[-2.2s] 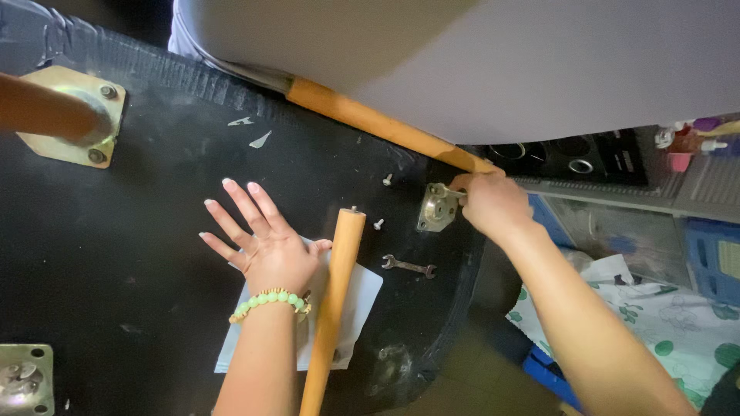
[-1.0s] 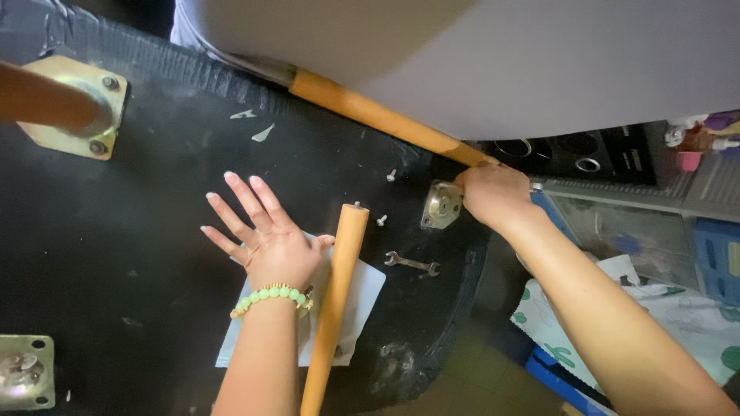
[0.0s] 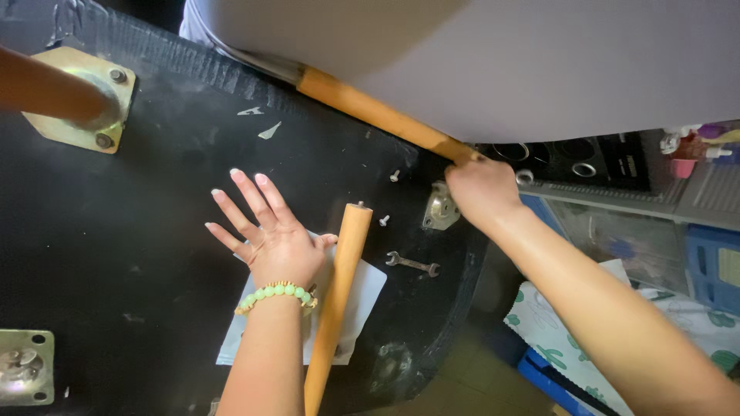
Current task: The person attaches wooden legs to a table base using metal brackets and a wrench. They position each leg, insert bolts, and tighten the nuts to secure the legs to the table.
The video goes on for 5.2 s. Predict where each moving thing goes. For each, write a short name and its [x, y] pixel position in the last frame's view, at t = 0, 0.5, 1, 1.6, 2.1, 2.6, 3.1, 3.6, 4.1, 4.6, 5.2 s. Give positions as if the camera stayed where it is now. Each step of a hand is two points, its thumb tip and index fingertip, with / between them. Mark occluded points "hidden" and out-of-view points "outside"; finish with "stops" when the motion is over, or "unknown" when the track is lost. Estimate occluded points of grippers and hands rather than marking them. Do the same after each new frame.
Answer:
silver combination wrench: [491, 183] [459, 201] [459, 193] [456, 195] [494, 189] [504, 172] [491, 200] [477, 202] [461, 204] [444, 206] [459, 219]
left hand: [336, 237]/[254, 177] [333, 236]/[253, 177] [334, 235]/[252, 177] [335, 233]/[253, 172] [339, 234]/[256, 172] [340, 239]/[253, 171] [344, 211]/[254, 152] [339, 211]/[249, 149] [340, 213]/[252, 150] [332, 204]/[242, 142] [322, 189]/[225, 123]
right hand: [465, 185]/[461, 183] [454, 197]/[455, 192] [458, 193]/[460, 190] [458, 193]/[460, 188] [460, 190]/[463, 186] [480, 181]/[480, 170] [489, 223]/[489, 209] [493, 222]/[493, 217] [445, 242]/[446, 224] [452, 222]/[458, 219] [463, 253]/[458, 228]

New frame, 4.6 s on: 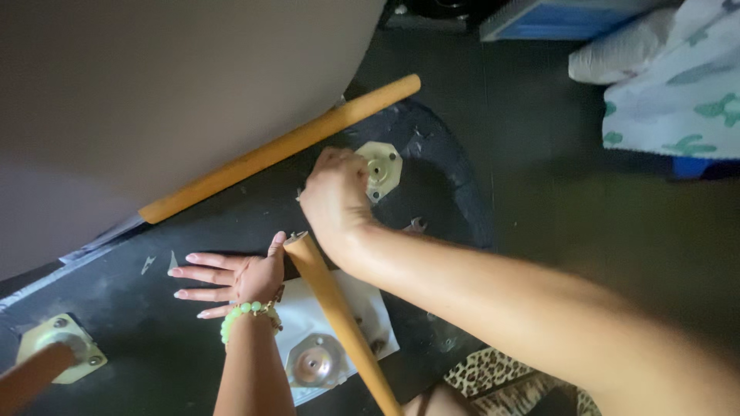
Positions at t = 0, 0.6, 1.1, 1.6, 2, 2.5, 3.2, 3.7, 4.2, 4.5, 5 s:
silver combination wrench: [330, 179] [360, 171] [368, 138] [355, 140] [360, 125] [342, 104] [344, 173] [328, 204] [358, 209] [372, 187] [356, 128]
small metal bolt: hidden [331, 154] [334, 157] [340, 165] [342, 164] hidden hidden [341, 176] [337, 169] stops
left hand: [285, 234]/[186, 260] [273, 229]/[170, 257] [267, 230]/[163, 259] [266, 234]/[163, 260] [267, 237]/[163, 262] [258, 238]/[153, 270] [240, 247]/[141, 282] [243, 253]/[148, 284] [255, 245]/[154, 281] [255, 246]/[155, 280] [240, 246]/[145, 287]
right hand: [350, 183]/[358, 172] [386, 195]/[370, 176] [392, 130]/[388, 129] [383, 125]/[384, 113] [366, 83]/[370, 76] [335, 46]/[330, 39] [276, 148]/[286, 138] [279, 269]/[282, 263] [368, 245]/[363, 234] [388, 201]/[385, 191] [367, 89]/[370, 82]

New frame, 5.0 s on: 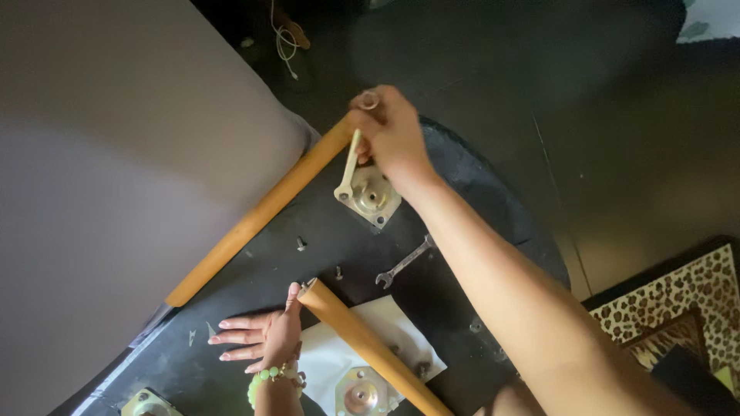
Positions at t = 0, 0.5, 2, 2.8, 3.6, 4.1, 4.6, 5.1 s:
silver combination wrench: [354, 153] [329, 205] [367, 160] [349, 215] [379, 172] [349, 168] [341, 214] [346, 218]
small metal bolt: [343, 195] [352, 190] [346, 191] [337, 199] [345, 195] [345, 199] [337, 202] [328, 205]
left hand: [288, 278]/[215, 327] [279, 283]/[209, 327] [288, 279]/[209, 317] [290, 282]/[207, 317] [299, 278]/[217, 311] [301, 282]/[222, 312] [300, 279]/[214, 311] [296, 274]/[214, 311]
right hand: [354, 112]/[357, 104] [285, 232]/[282, 229] [389, 153]/[366, 151] [373, 237]/[369, 229] [395, 154]/[398, 146] [370, 173]/[351, 159] [349, 257]/[347, 254] [372, 253]/[367, 227]

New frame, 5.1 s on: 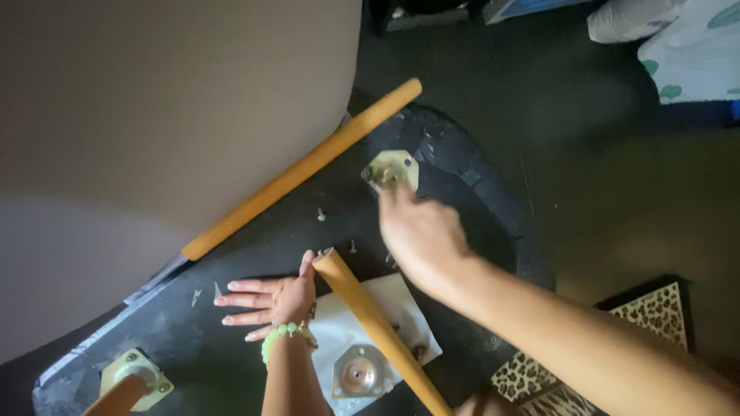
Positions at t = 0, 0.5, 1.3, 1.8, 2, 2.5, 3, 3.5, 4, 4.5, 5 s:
silver combination wrench: [382, 188] [396, 154] [400, 185] [402, 160] [389, 153] [386, 207] [416, 197] [415, 186] [410, 145] [390, 140] [425, 172]
small metal bolt: [367, 174] [371, 174] [364, 172] [381, 177] [384, 179] [386, 188] [398, 163] [380, 164] [376, 162] [385, 162] [395, 166]
left hand: [313, 252]/[228, 287] [314, 250]/[227, 284] [300, 266]/[220, 298] [372, 230]/[310, 207] [375, 234]/[309, 210] [369, 230]/[313, 216] [379, 223]/[312, 200] [381, 215]/[308, 192] [381, 213]/[311, 191] [381, 212]/[312, 190] [382, 219]/[314, 194]
right hand: [406, 222]/[401, 198] [420, 154]/[404, 147] [427, 192]/[418, 183] [418, 153]/[405, 146] [393, 154]/[394, 150] [362, 252]/[359, 234] [444, 211]/[428, 197] [432, 192]/[418, 179] [425, 130]/[415, 133] [396, 132]/[381, 119] [438, 177]/[431, 170]

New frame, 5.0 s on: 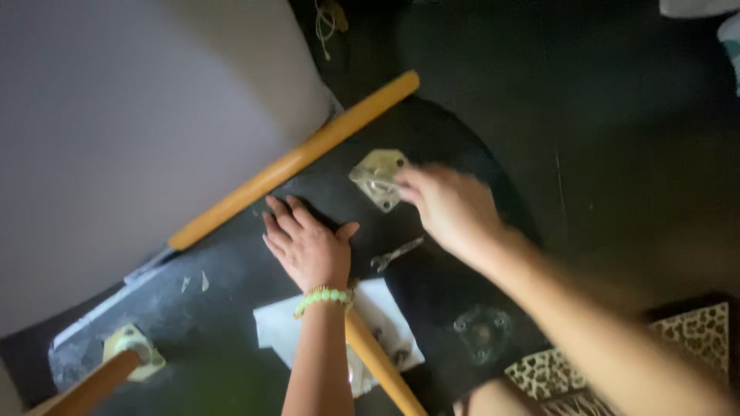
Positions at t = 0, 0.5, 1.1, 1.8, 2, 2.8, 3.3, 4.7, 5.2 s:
silver combination wrench: [387, 183] [382, 209] [386, 176] [373, 165] [368, 166] [379, 129] [372, 169] [391, 158] [393, 173]
small double open-end wrench: [398, 253] [398, 253] [398, 253] [398, 253] [398, 253] [398, 253] [398, 253] [352, 203] [353, 211]
left hand: [355, 224]/[286, 198] [358, 231]/[288, 209] [358, 229]/[288, 208] [356, 224]/[286, 199] [357, 221]/[286, 196] [359, 221]/[287, 196] [361, 224]/[288, 199] [336, 222]/[338, 216] [340, 226]/[343, 221]
right hand: [398, 189]/[395, 181] [396, 223]/[389, 205] [409, 173]/[386, 168] [406, 165]/[393, 159] [395, 172]/[385, 160] [396, 167]/[397, 153] [403, 166]/[389, 160] [410, 148]/[394, 150] [420, 164]/[404, 166]

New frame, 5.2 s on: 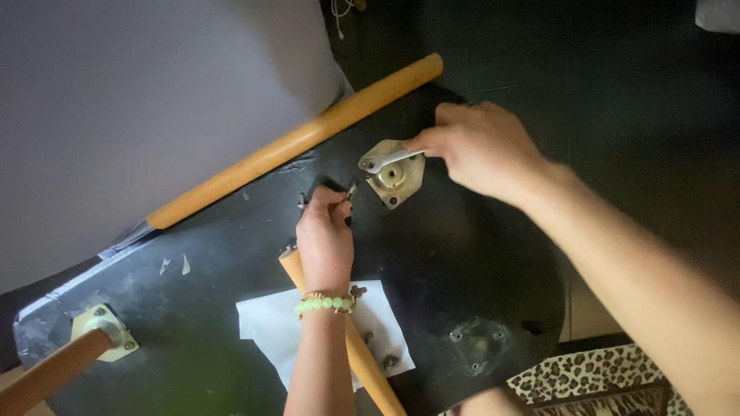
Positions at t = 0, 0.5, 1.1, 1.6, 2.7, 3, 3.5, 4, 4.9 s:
silver combination wrench: [399, 156] [392, 149] [365, 146] [393, 158] [392, 149] [376, 130] [406, 118] [463, 146] [370, 171]
small double open-end wrench: [351, 191] [355, 185] [352, 186] [349, 193] [353, 188] [350, 193] [328, 202] [316, 207] [284, 208]
small metal bolt: [365, 164] [367, 157] [363, 161] [364, 163] [376, 155] [375, 139] stops
left hand: [336, 206]/[340, 200] [340, 200]/[341, 196] [344, 198]/[341, 197] [343, 203]/[322, 192] [350, 202]/[325, 183] [349, 203]/[323, 182] [334, 208]/[308, 186] [321, 213]/[298, 198] [290, 224]/[266, 215]
right hand: [429, 150]/[411, 150] [433, 136]/[403, 141] [386, 142]/[379, 138] [420, 152]/[411, 148] [435, 141]/[415, 142] [408, 123]/[407, 120] [429, 123]/[421, 113] [455, 167]/[464, 147] [401, 192]/[402, 176]

